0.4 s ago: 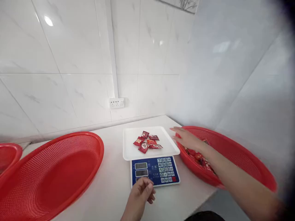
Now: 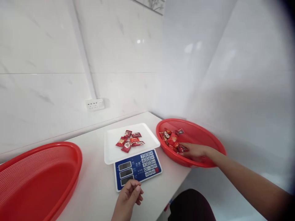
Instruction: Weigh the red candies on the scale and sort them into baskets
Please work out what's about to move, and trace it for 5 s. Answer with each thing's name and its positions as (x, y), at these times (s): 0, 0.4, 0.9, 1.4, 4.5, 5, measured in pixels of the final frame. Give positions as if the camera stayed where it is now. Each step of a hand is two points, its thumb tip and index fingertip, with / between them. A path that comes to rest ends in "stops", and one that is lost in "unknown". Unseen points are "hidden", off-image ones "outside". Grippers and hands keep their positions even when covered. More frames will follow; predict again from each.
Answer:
right hand: (182, 155)/(178, 146) (183, 144)/(186, 146) (173, 140)/(171, 135) (183, 140)/(185, 137) unknown

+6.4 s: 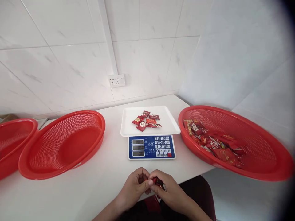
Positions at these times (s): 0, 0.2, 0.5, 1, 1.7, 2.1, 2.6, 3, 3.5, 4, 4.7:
small bright red candy: (154, 180) (151, 175) (150, 173) (142, 153) (155, 177) (151, 176) (151, 178) (149, 178) (149, 178) (150, 172) hidden
red and black candy: (159, 184) (159, 189) (157, 186) (158, 181) (158, 186) (157, 189) (158, 192) hidden hidden hidden (158, 186)
left hand: (154, 180)/(150, 181) (152, 176)/(149, 177) (151, 174)/(148, 177) (140, 153)/(140, 156) (151, 178)/(153, 180) (152, 179)/(147, 183) (155, 181)/(149, 190) (152, 181)/(147, 189) (151, 177)/(148, 189) (149, 168)/(148, 181) (148, 127)/(149, 128)
right hand: (149, 183)/(150, 186) (150, 178)/(150, 178) (149, 174)/(152, 180) (151, 171)/(149, 169) (153, 179)/(153, 182) (151, 176)/(151, 186) (152, 177)/(150, 188) (151, 179)/(150, 189) (150, 181)/(149, 189) (153, 176)/(150, 184) (153, 174)/(151, 179)

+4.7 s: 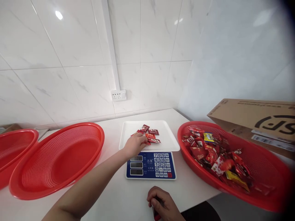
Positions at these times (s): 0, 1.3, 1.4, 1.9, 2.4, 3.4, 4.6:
wide dark red candy with white lettering: (141, 140) (141, 140) (141, 140) (138, 139) hidden hidden (131, 125)
dark red rectangular candy: (153, 132) (153, 132) (153, 132) (153, 132) (153, 132) (161, 137) (161, 138)
left hand: (147, 143)/(148, 144) (140, 145)/(143, 142) (144, 144)/(145, 137) (139, 139)/(142, 137) (157, 145)/(158, 138) (158, 133)/(156, 130) (131, 127)/(132, 124)
right hand: (151, 198)/(149, 204) (152, 193)/(146, 188) stops

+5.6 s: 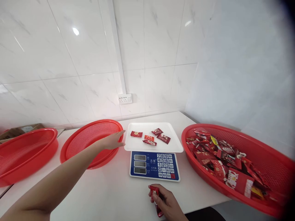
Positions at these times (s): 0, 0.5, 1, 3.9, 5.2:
small bright red candy: (154, 190) (154, 190) (154, 191) (154, 192) (151, 141)
red and black candy: (159, 209) (157, 206) (158, 207) hidden (157, 145)
red candy with gold label: (136, 134) (137, 135) hidden hidden (97, 143)
wide dark red candy with white lettering: (102, 144) (85, 153) stops
short dark red candy: (157, 132) (157, 132) (157, 132) (123, 130) (113, 146)
left hand: (125, 143)/(126, 130) (137, 138)/(142, 132) (135, 138)/(138, 133) (127, 127)/(123, 128) (144, 174)/(144, 181)
right hand: (152, 192)/(148, 190) (152, 193)/(148, 189) (153, 193)/(148, 189) (152, 195)/(147, 190) (150, 143)/(152, 142)

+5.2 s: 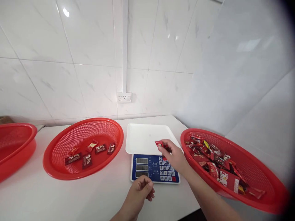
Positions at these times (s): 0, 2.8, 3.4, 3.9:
small bright red candy: (159, 144) (149, 134) stops
red and black candy: (165, 148) (159, 137) stops
red candy with white lettering: hidden hidden (199, 153) (182, 134)
left hand: (154, 180)/(152, 187) (163, 191)/(160, 196) stops
right hand: (159, 146)/(158, 145) (198, 144)/(197, 144) (198, 155)/(192, 148) (177, 136)/(175, 135)

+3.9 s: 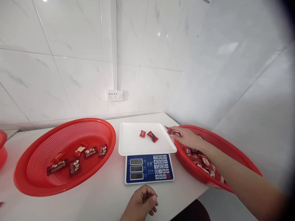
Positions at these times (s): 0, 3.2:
red candy with white lettering: (175, 132) (152, 138)
right hand: (171, 135)/(168, 133) (184, 123)/(181, 123)

